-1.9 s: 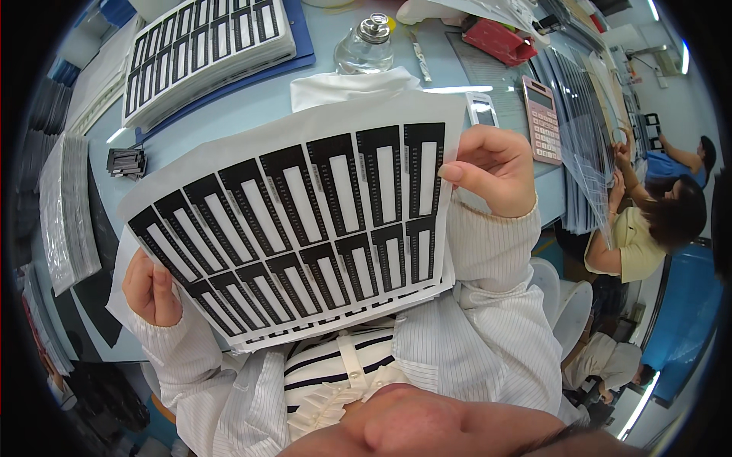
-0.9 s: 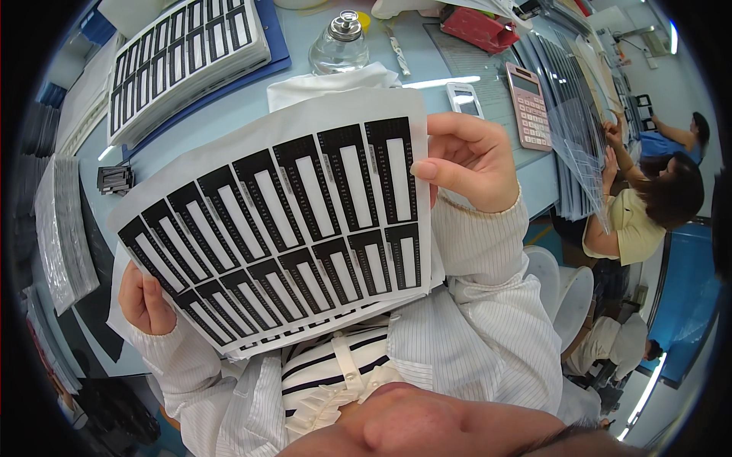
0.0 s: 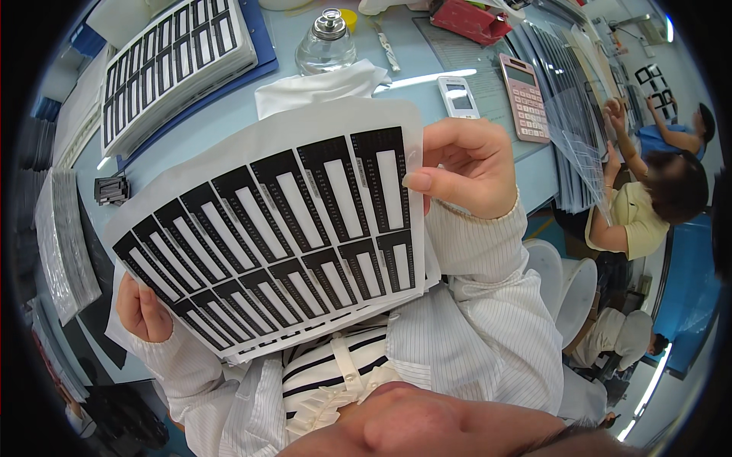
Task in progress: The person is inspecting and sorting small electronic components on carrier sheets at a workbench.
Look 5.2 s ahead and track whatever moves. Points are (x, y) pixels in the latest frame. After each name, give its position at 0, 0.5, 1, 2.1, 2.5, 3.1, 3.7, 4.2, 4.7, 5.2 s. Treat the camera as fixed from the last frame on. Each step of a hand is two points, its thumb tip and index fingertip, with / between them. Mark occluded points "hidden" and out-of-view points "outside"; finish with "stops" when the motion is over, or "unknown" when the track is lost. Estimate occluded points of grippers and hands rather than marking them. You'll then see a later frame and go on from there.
white carrier sheet with two rows of black frames: (269, 249) (271, 248) (275, 242) (276, 235) (278, 234) (273, 238) (242, 215) (243, 221) (243, 226) (251, 240)
black rectangular frame component: (383, 183) (382, 181) (358, 170) (94, 173) hidden hidden hidden hidden hidden hidden
black rectangular frame component: (217, 232) (221, 230) (245, 214) (250, 205) (252, 204) (244, 208) (206, 180) (198, 196) (195, 201) (212, 207)
left hand: (141, 289)/(151, 270) (144, 281)/(154, 275) (259, 293)/(229, 240) (113, 160)/(77, 168) (114, 195)/(113, 208) (194, 287)/(186, 295) (146, 285)/(150, 294) (145, 302)/(149, 306) (144, 309)/(149, 310) (147, 301)/(150, 312)
right hand: (412, 180)/(401, 150) (411, 179)/(398, 148) (375, 155)/(361, 144) (374, 142)/(362, 133) (375, 139)/(364, 130) (374, 176)/(378, 172) (397, 148)/(401, 149) (402, 155)/(412, 161) (403, 155)/(413, 161) (398, 162)/(416, 178)

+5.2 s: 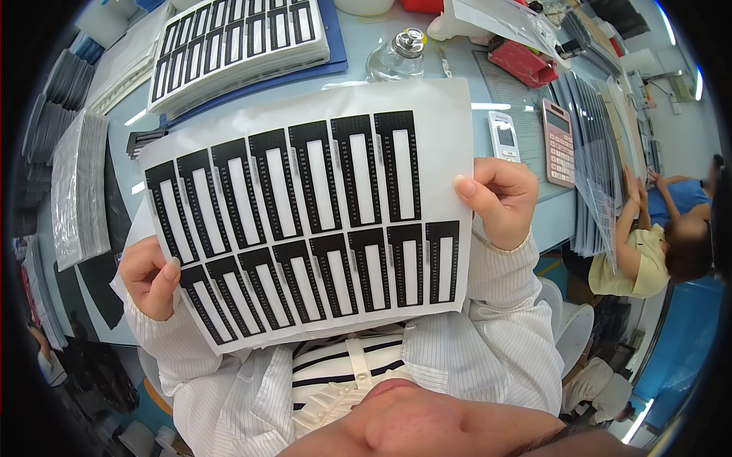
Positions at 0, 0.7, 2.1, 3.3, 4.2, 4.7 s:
white carrier sheet with two rows of black frames: (309, 225) (317, 231) (320, 237) (330, 241) (328, 246) (330, 247)
black rectangular frame component: (276, 185) (289, 195) (295, 196) (306, 198) (310, 206) (315, 207)
left hand: (172, 265)/(169, 278) (183, 259)/(175, 280) (195, 261)/(187, 278) (200, 265)/(192, 280) (212, 279)/(204, 291) (218, 282)/(206, 294)

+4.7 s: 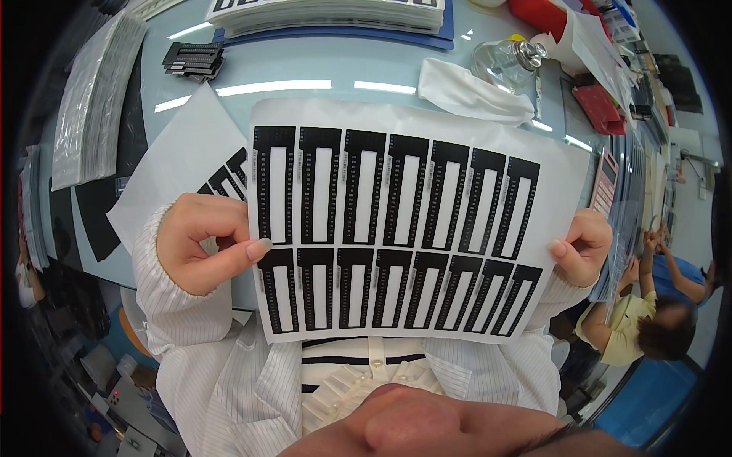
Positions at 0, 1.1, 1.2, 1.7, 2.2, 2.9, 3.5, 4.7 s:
white carrier sheet with two rows of black frames: (412, 240) (412, 238) (412, 239) (413, 239) (412, 240) (408, 240) (388, 230) (385, 228)
black rectangular frame component: (405, 191) (409, 189) (409, 190) (408, 189) (406, 191) (403, 190) (377, 185) (349, 184)
left hand: (258, 247)/(236, 257) (264, 247)/(244, 255) (263, 247)/(242, 256) (261, 243)/(239, 253) (259, 242)/(238, 252) (260, 244)/(239, 253) (286, 264)/(270, 208) (310, 176)/(334, 123)

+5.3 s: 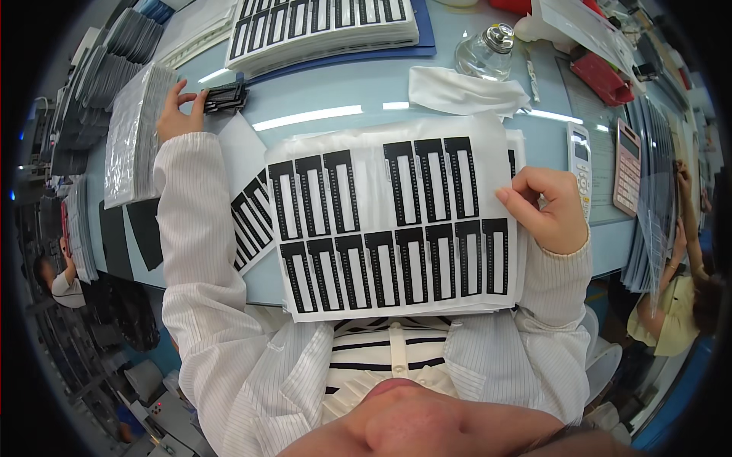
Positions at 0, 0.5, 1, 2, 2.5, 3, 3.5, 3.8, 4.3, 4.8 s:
white carrier sheet with two rows of black frames: (392, 224) (393, 222) (394, 222) (414, 188) (420, 194) (420, 195) (417, 195) (409, 195) (404, 194) (400, 192)
white carrier sheet with one partial row of black frames: (242, 194) (222, 193) (202, 197) stops
left hand: (204, 94)/(186, 85) (257, 215)/(230, 170) (270, 242)/(258, 243) (276, 218)/(266, 227) (281, 227)/(272, 236) (283, 230)/(274, 239) (275, 221)/(270, 237) (266, 210)/(272, 231) (261, 206)/(267, 225) (259, 199)/(268, 216)
right hand: (504, 193)/(519, 200) (505, 191)/(518, 200) (504, 192)/(516, 200) (562, 177)/(567, 196) (581, 183)/(581, 202) (583, 184)/(580, 203) (575, 171)/(572, 190) (562, 166)/(561, 185) (557, 166)/(553, 182) (552, 161)/(546, 174)

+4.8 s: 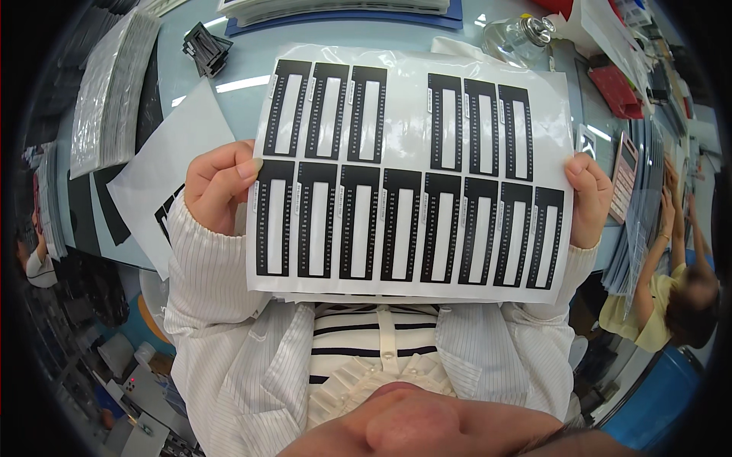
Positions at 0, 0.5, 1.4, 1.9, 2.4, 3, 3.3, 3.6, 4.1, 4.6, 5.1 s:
white carrier sheet with two rows of black frames: (419, 173) (416, 174) (417, 174) (426, 175) (421, 175) (422, 178) (421, 176) (428, 171) (450, 158) (435, 160) (405, 201)
left hand: (246, 166)/(255, 187) (247, 165)/(256, 189) (238, 167)/(238, 194) (226, 166)/(224, 191) (221, 163)/(221, 190) (220, 163)/(218, 185) (219, 164)/(218, 186) (219, 170)/(219, 192) (231, 178)/(231, 190) (246, 183)/(237, 193) (269, 209)/(249, 218)
right hand: (570, 163)/(561, 174) (566, 159)/(556, 171) (558, 160)/(553, 173) (550, 161)/(545, 180) (547, 163)/(542, 183) (541, 164)/(537, 184) (542, 166)/(537, 185) (549, 163)/(543, 181) (580, 172)/(576, 187) (584, 173)/(580, 192) (542, 188)/(550, 205)

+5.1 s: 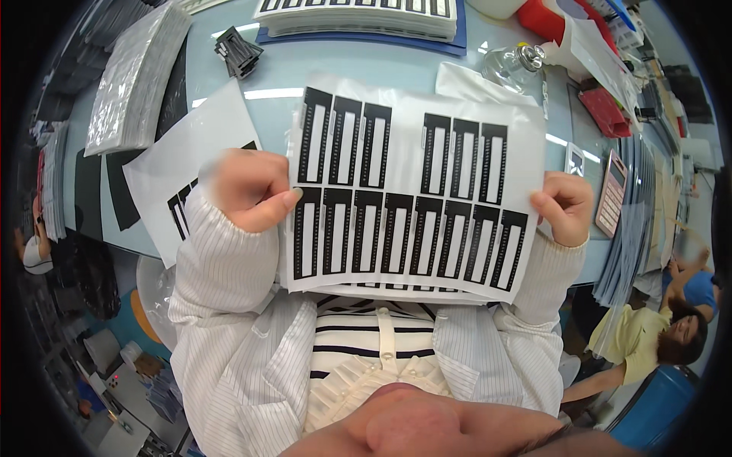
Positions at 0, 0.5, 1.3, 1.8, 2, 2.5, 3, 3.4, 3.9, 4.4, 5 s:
white carrier sheet with two rows of black frames: (414, 193) (353, 250) stops
white carrier sheet with one partial row of black frames: (191, 166) (204, 175) (216, 170) (176, 180) (175, 171) (188, 168) (210, 166) (223, 179) (219, 176) (215, 165) (220, 166)
black rectangular frame component: hidden (179, 228) (200, 214) (199, 209) (189, 216) (193, 225) (412, 139) (407, 147) (405, 151) (386, 184) hidden
left hand: (288, 199)/(268, 207) (151, 205)/(158, 208) (178, 238)/(168, 224) (163, 241)/(169, 208) (165, 239)/(176, 204) (168, 232)/(177, 211) (153, 224)/(163, 202) (194, 299)/(161, 212) (212, 248)/(171, 209) (173, 230)/(184, 203) (202, 260)/(200, 208)
right hand: (532, 195)/(540, 211) (536, 188)/(542, 195) (358, 273)/(388, 237) (216, 248)/(164, 196) (222, 249)/(163, 185) (228, 254)/(160, 181) (419, 178)/(415, 71) (414, 184)/(417, 88) (412, 189)/(413, 93) (396, 189)/(379, 84) (245, 248)/(190, 197)

